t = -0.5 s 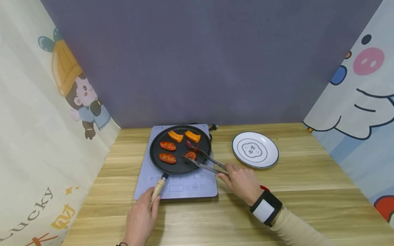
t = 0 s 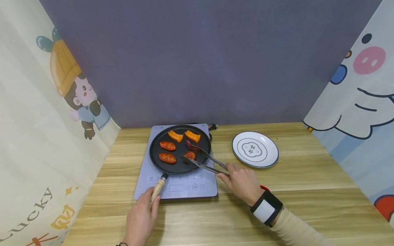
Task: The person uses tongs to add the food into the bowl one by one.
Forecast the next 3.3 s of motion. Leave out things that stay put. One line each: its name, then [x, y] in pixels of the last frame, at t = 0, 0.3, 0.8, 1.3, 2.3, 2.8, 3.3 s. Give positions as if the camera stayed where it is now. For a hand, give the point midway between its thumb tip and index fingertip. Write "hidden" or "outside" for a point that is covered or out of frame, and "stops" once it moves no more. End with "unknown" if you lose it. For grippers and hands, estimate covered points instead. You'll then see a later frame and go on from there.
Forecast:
metal tongs: [209, 163] [213, 161] [227, 162] [247, 162] [271, 164] [272, 164] hidden
right hand: [225, 174] [229, 173] [240, 172] [261, 174] [285, 175] [287, 177] unknown

